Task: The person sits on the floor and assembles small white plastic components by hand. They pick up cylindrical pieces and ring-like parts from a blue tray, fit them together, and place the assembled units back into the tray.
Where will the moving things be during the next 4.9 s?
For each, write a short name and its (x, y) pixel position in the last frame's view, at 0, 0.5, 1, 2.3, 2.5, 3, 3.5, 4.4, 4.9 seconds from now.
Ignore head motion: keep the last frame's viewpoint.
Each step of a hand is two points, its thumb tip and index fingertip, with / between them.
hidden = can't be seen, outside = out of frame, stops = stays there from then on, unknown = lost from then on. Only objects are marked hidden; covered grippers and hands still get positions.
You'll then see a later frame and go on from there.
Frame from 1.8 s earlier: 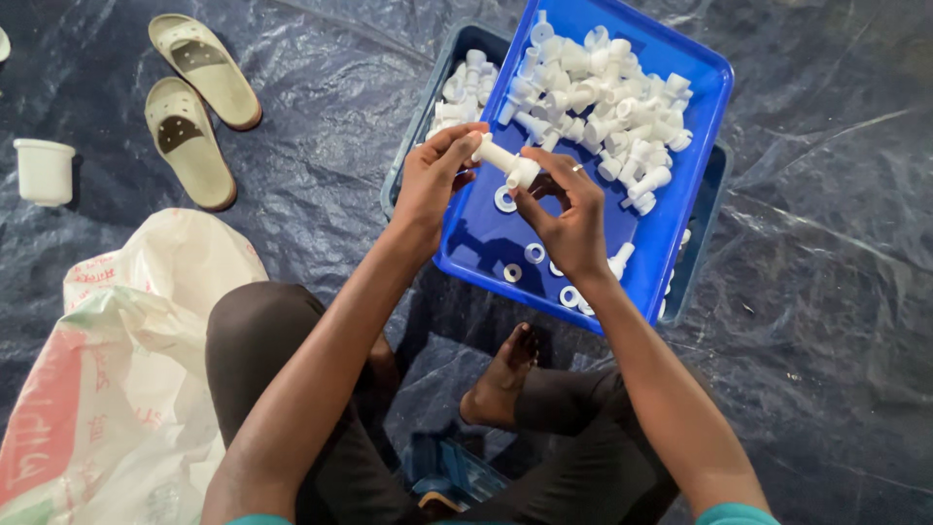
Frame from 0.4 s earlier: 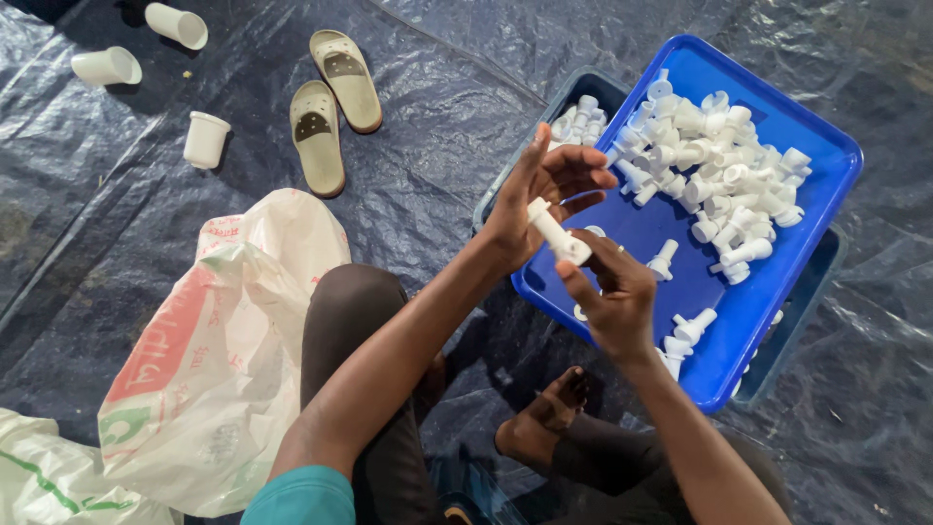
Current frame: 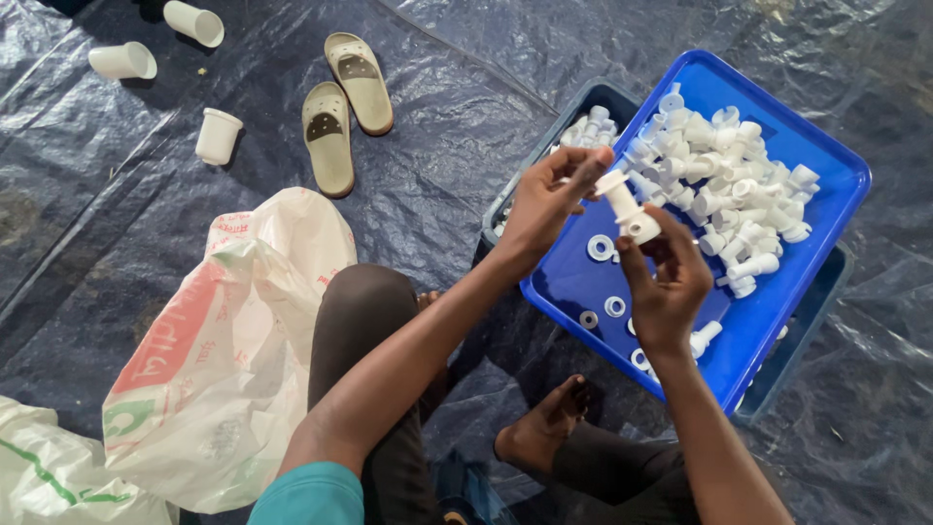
white plastic tap with nut: (627, 206) (641, 208) (631, 206) (633, 211) (648, 218) (634, 214) (629, 210) (639, 217) (636, 226)
left hand: (596, 158)/(604, 174) (618, 176)/(629, 176) (606, 177)/(615, 191) (609, 179)/(620, 192) (616, 188)/(629, 197) (612, 186)/(623, 196) (608, 180)/(619, 188) (624, 185)/(636, 195) (618, 189)/(639, 197)
right hand: (619, 244)/(643, 209) (665, 223)/(634, 210) (640, 236)/(650, 222) (626, 242)/(657, 217) (671, 228)/(649, 231) (638, 236)/(644, 231) (620, 245)/(654, 220) (645, 238)/(652, 232) (638, 244)/(648, 241)

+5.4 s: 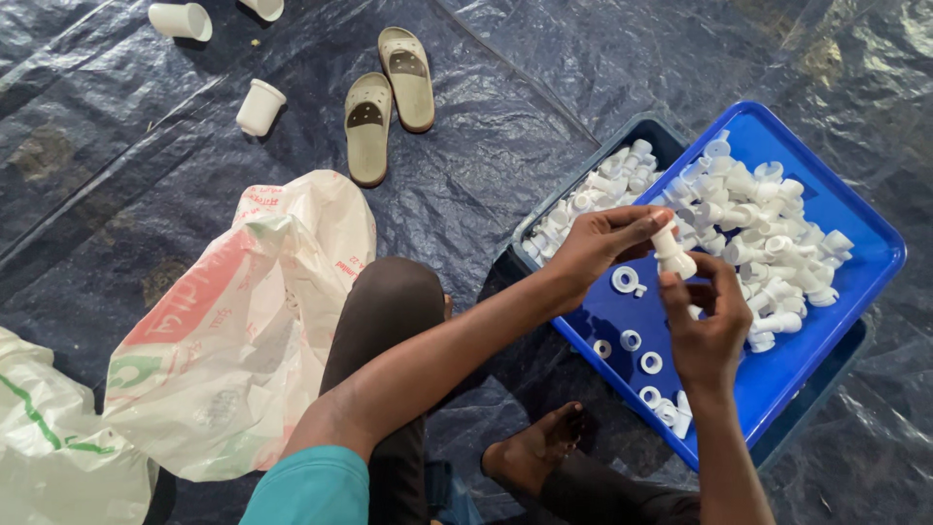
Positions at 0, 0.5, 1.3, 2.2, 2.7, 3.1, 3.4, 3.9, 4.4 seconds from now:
white plastic tap with nut: (671, 251) (667, 268) (684, 276) hidden hidden (473, 174) (486, 191) (599, 125) hidden
left hand: (657, 220)/(673, 220) (657, 229)/(676, 239) (672, 242)/(676, 259) (562, 174)/(538, 187) unknown
right hand: (674, 273)/(681, 261) (663, 283)/(663, 285) (701, 290)/(669, 304) (646, 286)/(668, 260) (597, 302)/(618, 287) (631, 296)/(654, 289) (641, 285)/(666, 247) (644, 289)/(645, 254) (678, 249)/(691, 216)

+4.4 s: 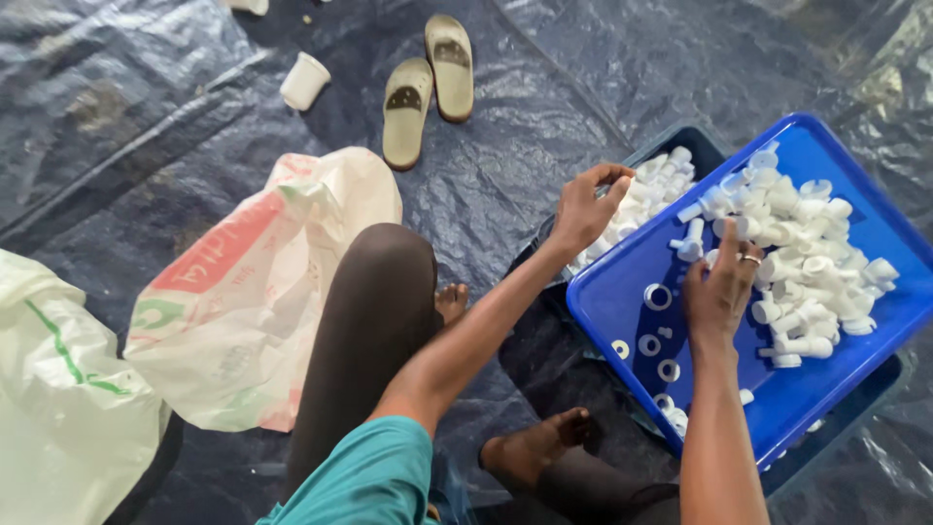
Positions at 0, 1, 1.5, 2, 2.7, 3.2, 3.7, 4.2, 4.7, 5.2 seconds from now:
white plastic tap body: hidden (725, 263) (728, 252) (743, 265) hidden hidden (707, 274) (687, 268) (702, 264) (688, 274)
wide white plastic ring: (657, 298) (687, 276) (703, 264) (669, 251) (601, 214) (556, 113) (497, 92) stops
white plastic ring nut: hidden hidden hidden hidden (623, 332) (624, 336) (662, 269) (659, 262) (670, 254) (670, 246)
left hand: (630, 181)/(631, 174) (698, 272)/(701, 261) (695, 280)/(700, 267) (668, 249)/(667, 262) (605, 213)/(605, 214) (597, 145)/(587, 145) (655, 278)/(659, 255) (644, 257)/(666, 253) (661, 272)/(674, 238) (662, 245)/(664, 248)
right hand: (706, 264)/(724, 231) (665, 311)/(667, 283) (685, 268)/(710, 243) (700, 279)/(719, 257) (632, 345)/(620, 321) (631, 350)/(622, 326) (673, 287)/(694, 267) (668, 275)/(713, 236) (694, 275)/(720, 244) (675, 267)/(684, 255)

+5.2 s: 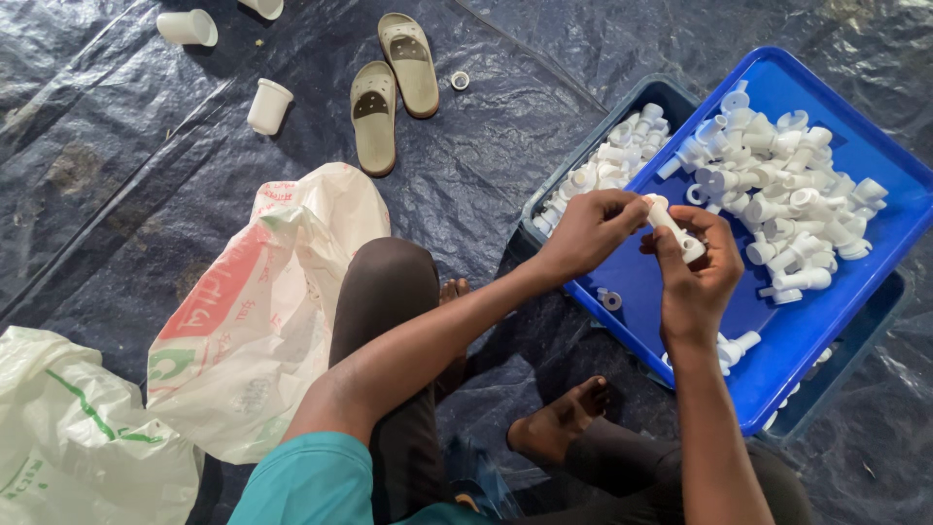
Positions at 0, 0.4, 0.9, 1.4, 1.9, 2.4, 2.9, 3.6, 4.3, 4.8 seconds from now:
white plastic tap body: (675, 232) (676, 235) (655, 231) (658, 234) (656, 234) (661, 237) (621, 247) (571, 274) (585, 257) (662, 236)
white plastic ring nut: (655, 206) (659, 204) (638, 206) (640, 210) (639, 208) (642, 210) (608, 222) (552, 251) (545, 244) (643, 214)
left hand: (646, 206)/(650, 208) (648, 222)/(661, 191) (623, 200)/(620, 216) (623, 209)/(641, 188) (631, 203)/(640, 200) (629, 210)/(646, 195) (597, 167)/(636, 175) (547, 144)/(617, 171) (539, 153)/(576, 170) (629, 215)/(639, 212)
right hand: (661, 227)/(667, 214) (655, 227)/(675, 216) (638, 232)/(668, 212) (632, 234)/(675, 209) (635, 234)/(662, 214) (635, 236)/(668, 219) (602, 246)/(624, 228) (558, 275)/(569, 251) (580, 271)/(591, 239) (661, 238)/(674, 211)

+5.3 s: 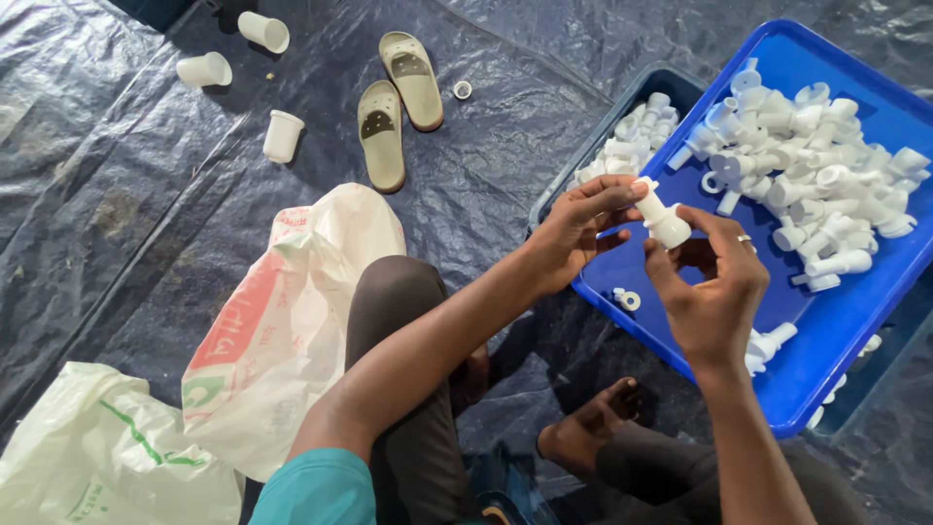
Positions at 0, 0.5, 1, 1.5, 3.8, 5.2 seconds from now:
white plastic tap body: (660, 216) (675, 203) (664, 232) (666, 222) (697, 259) (678, 238)
white plastic ring nut: (644, 190) (653, 183) (661, 202) (657, 198) hidden hidden
left hand: (633, 189)/(640, 185) (642, 191)/(648, 183) (643, 203)/(664, 198) (654, 196)/(666, 201) (680, 246)/(667, 228) (662, 209)/(666, 215)
right hand: (658, 241)/(677, 213) (681, 232)/(697, 214) (693, 233)/(660, 242) (675, 240)/(690, 223) (672, 267)/(701, 255) (701, 239)/(669, 228)

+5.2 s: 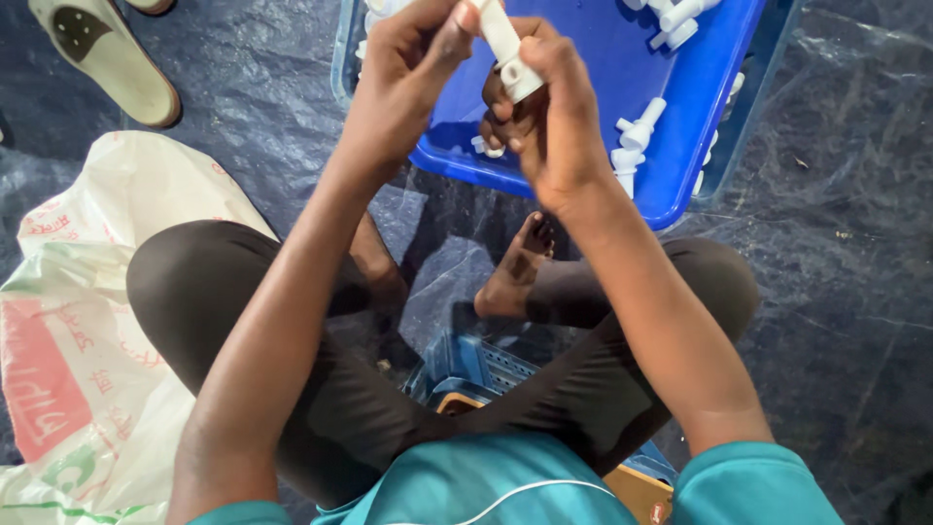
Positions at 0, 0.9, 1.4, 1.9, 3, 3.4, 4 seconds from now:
white plastic tap body: (507, 51) (452, 65) (480, 64) (477, 49) (498, 58) (507, 66) (485, 76)
white plastic ring nut: hidden (430, 61) (436, 45) (441, 11) (463, 39) (470, 49) (446, 72)
left hand: (472, 18)/(484, 24) (419, 0)/(410, 63) (431, 2)/(426, 24) outside (450, 40)/(467, 23) (454, 28)/(480, 64) (449, 25)/(437, 94)
right hand: (532, 42)/(493, 40) (483, 105)/(453, 52) (469, 91)/(482, 61) (467, 79)/(473, 36) (535, 34)/(501, 65) (509, 54)/(500, 58) (506, 103)/(462, 82)

